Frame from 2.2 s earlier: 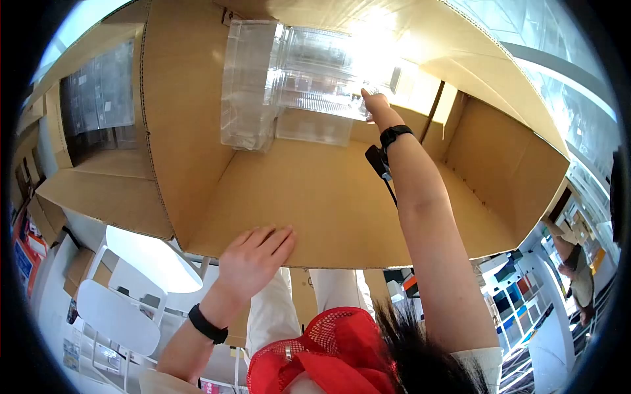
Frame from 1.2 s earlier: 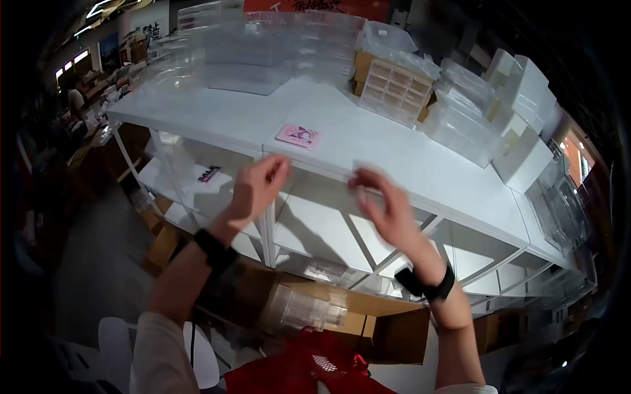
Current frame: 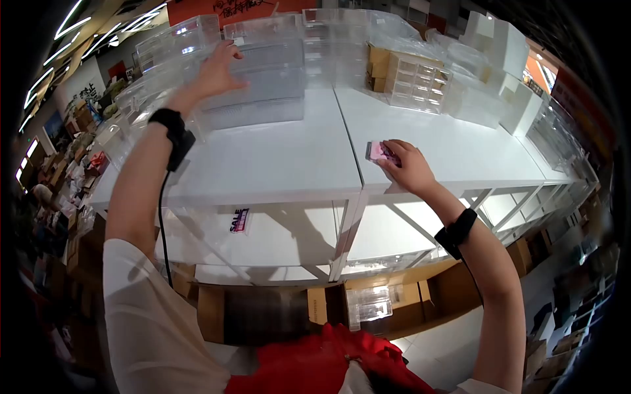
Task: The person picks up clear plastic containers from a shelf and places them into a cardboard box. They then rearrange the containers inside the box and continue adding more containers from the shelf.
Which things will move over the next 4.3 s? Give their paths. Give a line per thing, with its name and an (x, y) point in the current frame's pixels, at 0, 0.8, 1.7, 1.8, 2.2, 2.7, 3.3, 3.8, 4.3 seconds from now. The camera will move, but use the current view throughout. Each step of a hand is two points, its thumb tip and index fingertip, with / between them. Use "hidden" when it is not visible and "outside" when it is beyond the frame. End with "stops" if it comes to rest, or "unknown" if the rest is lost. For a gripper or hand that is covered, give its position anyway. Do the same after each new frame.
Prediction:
clear plastic container: (258, 71) (299, 69) (426, 291) (411, 303) (378, 323) (373, 327) (374, 321) stops
clear plastic container: (254, 108) (254, 108) (254, 108) (254, 108) (254, 108) (254, 108) (254, 108) (254, 108) (261, 97)
left hand: (238, 83)/(240, 49) (257, 86)/(289, 37) (413, 312)/(414, 292) (406, 322)/(404, 306) (388, 344)/(388, 336) (385, 342)/(388, 337) (391, 312)/(394, 300) (366, 235)/(376, 212) (234, 98)/(214, 90)
right hand: (380, 161)/(385, 144) (388, 150)/(411, 126) (444, 288)/(441, 287) (426, 298)/(427, 297) (395, 325)/(393, 323) (390, 321)/(390, 320) (421, 304)/(419, 301) (430, 217)/(430, 191) (283, 90)/(310, 77)

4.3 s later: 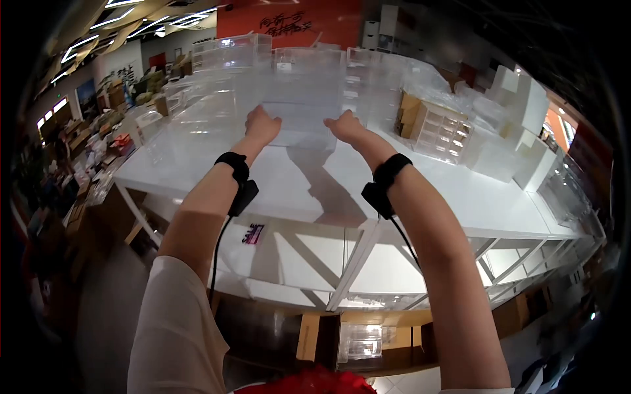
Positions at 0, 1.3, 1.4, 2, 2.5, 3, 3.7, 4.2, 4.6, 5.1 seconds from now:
clear plastic container: (301, 123) (313, 141) (341, 154) (441, 339) (403, 345) (399, 351) (401, 344) stops
left hand: (278, 119)/(260, 107) (298, 145)/(293, 132) (330, 158)/(318, 130) (414, 355)/(416, 339) (375, 376)/(374, 368) (365, 380)/(370, 371) (368, 377)/(371, 372) (366, 379)/(370, 373) (367, 379)/(370, 374) (268, 368)/(270, 364)
right hand: (323, 121)/(348, 114) (329, 181)/(346, 149) (365, 193)/(380, 155) (461, 346)/(462, 321) (409, 344)/(411, 346) (408, 350)/(405, 343) (405, 344)/(411, 341) (401, 341)/(404, 336) (406, 339)/(405, 336) outside

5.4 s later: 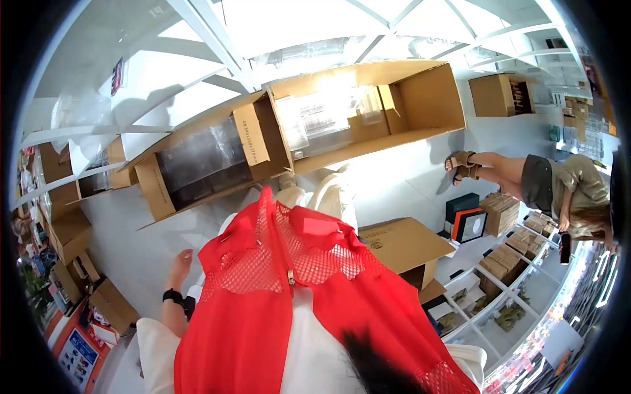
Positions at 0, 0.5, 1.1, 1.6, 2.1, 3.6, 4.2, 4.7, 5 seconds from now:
left hand: (189, 255)/(191, 252) (194, 248)/(196, 244) (211, 252)/(210, 249) (212, 249)/(213, 246) (217, 254)/(216, 251) (207, 173)/(212, 168) (196, 191)/(200, 191) (191, 191)/(193, 189) (213, 165)/(215, 164)
right hand: (381, 261)/(377, 259) (376, 247)/(370, 246) (374, 247)/(368, 245) (373, 244)/(369, 242) (374, 248)/(372, 245) (346, 290)/(343, 286) (333, 288)/(332, 283) (327, 290)/(325, 285) (327, 294)/(327, 290)

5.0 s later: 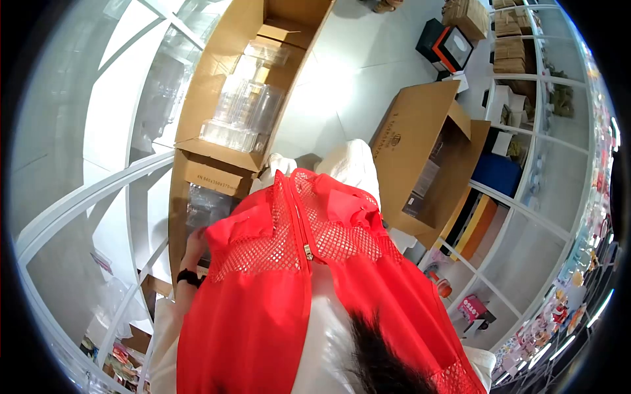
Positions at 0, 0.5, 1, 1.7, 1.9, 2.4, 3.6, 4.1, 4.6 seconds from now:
large open cardboard box: (251, 84) (251, 84) (251, 84) (251, 84) (259, 65) (257, 74) (273, 43) (331, 16) (365, 22)
left hand: (205, 232)/(206, 229) (251, 237)/(253, 236) (243, 194)/(250, 192) (259, 156)/(257, 154) (270, 154)/(264, 146) (269, 150)/(265, 145) (285, 113)/(284, 106) (312, 64)/(314, 59) (309, 38)/(306, 35)
right hand: (381, 230)/(379, 225) (426, 190)/(421, 188) (439, 79)/(431, 83) (430, 100)/(425, 105) (424, 66)/(418, 66) (341, 74)/(338, 62) (342, 41)/(339, 36) (390, 40)/(391, 35) (398, 50)/(403, 46)

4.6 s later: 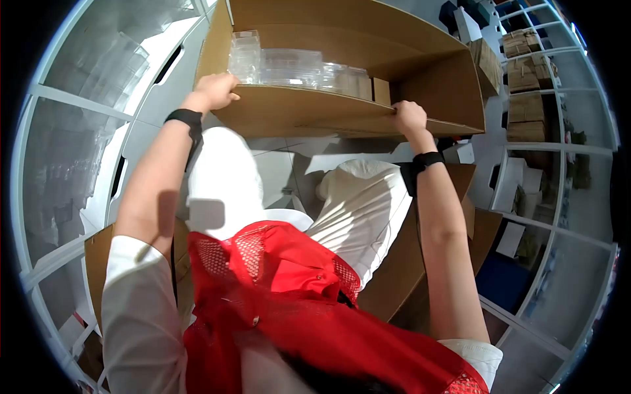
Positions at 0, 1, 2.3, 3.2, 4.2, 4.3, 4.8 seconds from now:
large open cardboard box: (345, 71) (319, 120) (298, 123) stops
clear plastic container: (292, 77) (292, 77) (292, 77) (292, 77) (292, 77) (292, 77) (269, 106)
left hand: (235, 98)/(231, 93) (210, 203)/(208, 195) (185, 290)/(184, 292) (205, 276)/(199, 280) (225, 113)/(207, 106) (226, 124)/(206, 112) (230, 132)/(218, 114)
right hand: (386, 118)/(395, 112) (369, 188)/(372, 183) (303, 259)/(308, 244) (341, 323)/(354, 297) (245, 112)/(252, 117) (244, 120)/(250, 122) (290, 123)/(304, 128)

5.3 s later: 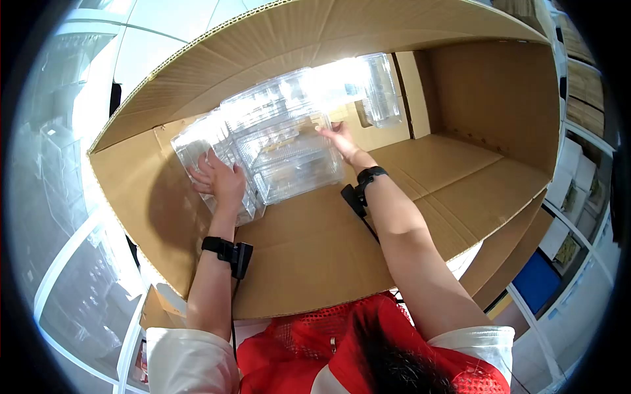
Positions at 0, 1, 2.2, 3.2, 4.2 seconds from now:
clear plastic container: (284, 143) (405, 93) (392, 98) stops
clear plastic container: hidden (278, 130) (278, 130) (388, 91) (395, 90)
right hand: (316, 127)/(333, 122) (433, 120)/(421, 119) (352, 96)/(368, 86) (437, 124)/(415, 119) (409, 139)/(404, 143)

